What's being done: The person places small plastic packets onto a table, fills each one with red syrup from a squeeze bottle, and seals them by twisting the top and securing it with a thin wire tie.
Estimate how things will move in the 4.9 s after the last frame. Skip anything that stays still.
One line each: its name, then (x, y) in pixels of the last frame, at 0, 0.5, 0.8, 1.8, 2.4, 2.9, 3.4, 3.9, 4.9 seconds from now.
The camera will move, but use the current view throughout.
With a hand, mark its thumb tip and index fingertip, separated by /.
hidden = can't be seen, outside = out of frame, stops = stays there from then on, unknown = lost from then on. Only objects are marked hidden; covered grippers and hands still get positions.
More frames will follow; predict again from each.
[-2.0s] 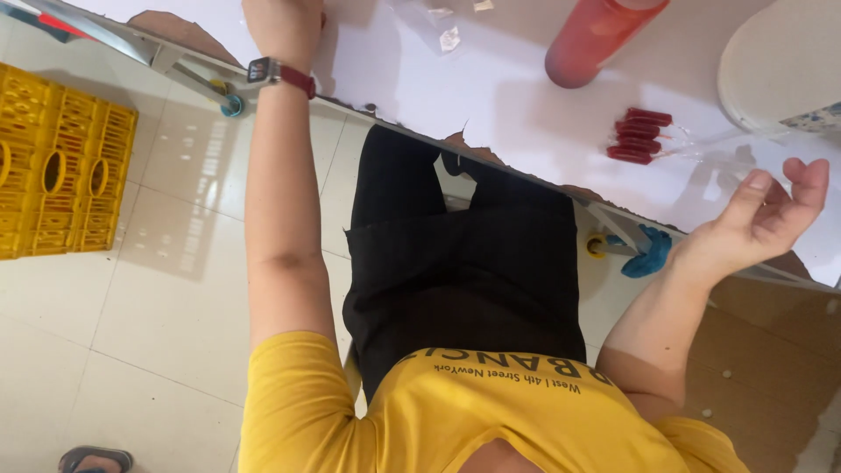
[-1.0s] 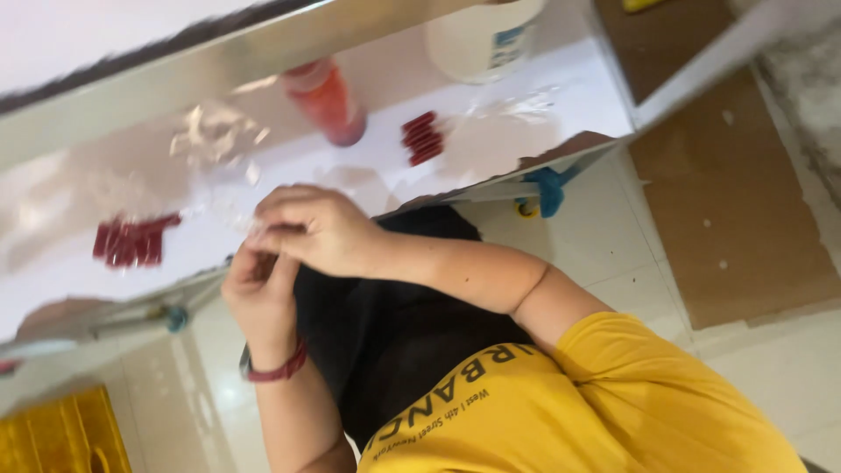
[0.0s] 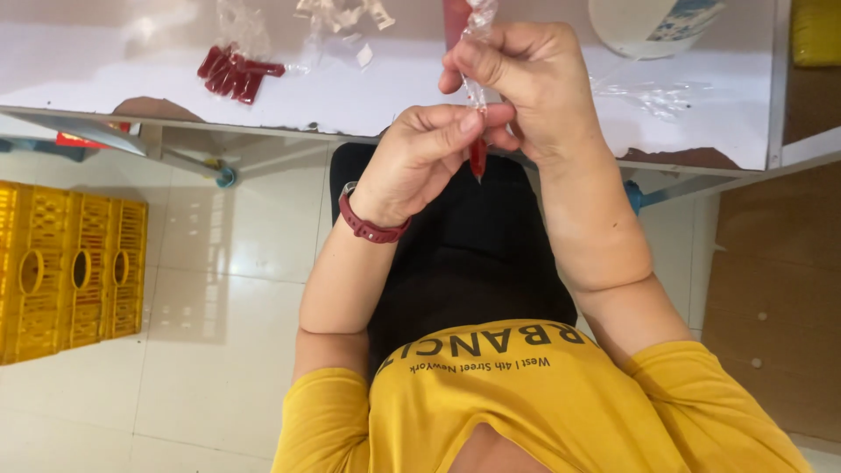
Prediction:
small clear plastic packet of red syrup: (478, 142) (471, 140) (479, 145) (440, 140) (436, 145) (426, 157) (402, 204) (412, 188) (412, 165)
left hand: (468, 116)/(503, 114) (482, 120)/(504, 119) (448, 121)/(492, 116) (414, 116)/(435, 120) (418, 130)/(431, 127) (419, 154)/(417, 145) (410, 172)/(421, 174) (411, 168)/(421, 173) (402, 164)/(416, 173)
right hand: (472, 47)/(461, 64) (468, 44)/(467, 60) (477, 43)/(473, 65) (466, 114)/(438, 148) (452, 144)/(430, 142) (443, 173)/(439, 162) (486, 141)/(488, 132) (537, 103)/(550, 94) (422, 171)/(423, 161)

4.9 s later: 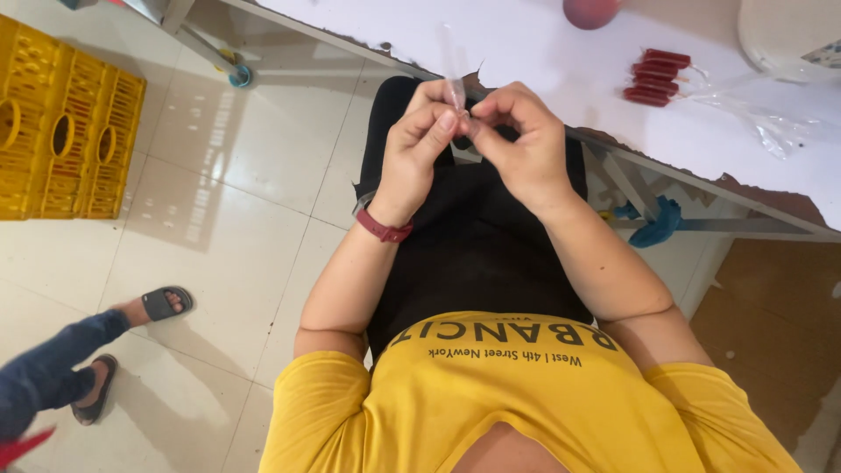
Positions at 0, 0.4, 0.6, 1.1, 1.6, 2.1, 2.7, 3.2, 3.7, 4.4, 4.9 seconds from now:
small clear plastic packet of red syrup: (463, 121) (480, 122) (485, 114) (483, 117) (489, 130) (515, 151) (544, 53) (503, 101) (498, 110) (504, 136) (541, 126)
left hand: (451, 118)/(463, 130) (466, 110)/(468, 113) (465, 118)/(474, 125) (459, 120)/(447, 127) (473, 128)/(449, 133) (505, 158)/(475, 149) (487, 65)/(487, 54) (481, 81)/(485, 66) (474, 88)/(464, 62) (506, 100)/(523, 94) (525, 136)/(521, 135)
right hand: (472, 130)/(476, 119) (482, 141)/(486, 134) (469, 158)/(485, 148) (517, 142)/(504, 146) (563, 122)/(548, 123) (688, 16)/(660, 39) (538, 127)/(515, 123) (486, 107)/(505, 89) (501, 101)/(507, 92) (558, 99)/(547, 96) (585, 94)/(577, 93)

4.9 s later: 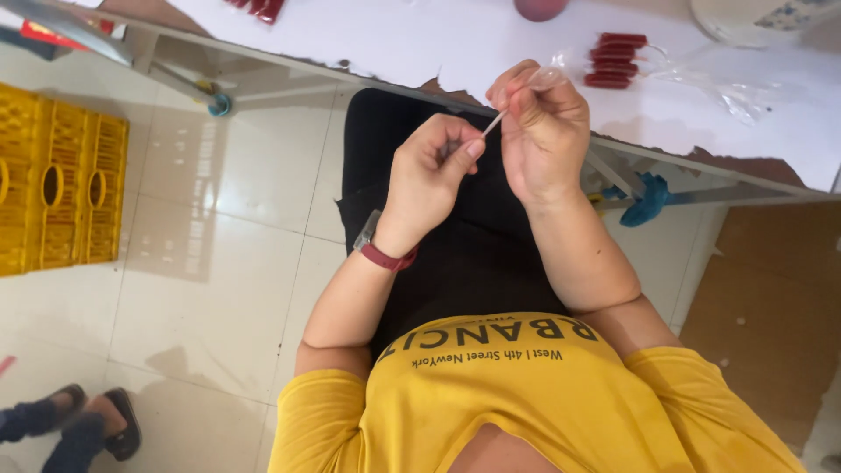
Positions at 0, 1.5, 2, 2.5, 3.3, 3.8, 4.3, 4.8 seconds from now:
small clear plastic packet of red syrup: (481, 137) (575, 57) stops
small clear plastic packet of red syrup: hidden hidden (356, 10) (401, 66) (430, 86) (422, 67) (408, 87) (467, 163)
right hand: (525, 95)/(518, 95) (805, 85)/(797, 81) (396, 21)/outside outside (463, 44)/(430, 82) (457, 68)/(428, 66) (436, 132)/(405, 101) (443, 125)/(446, 130)

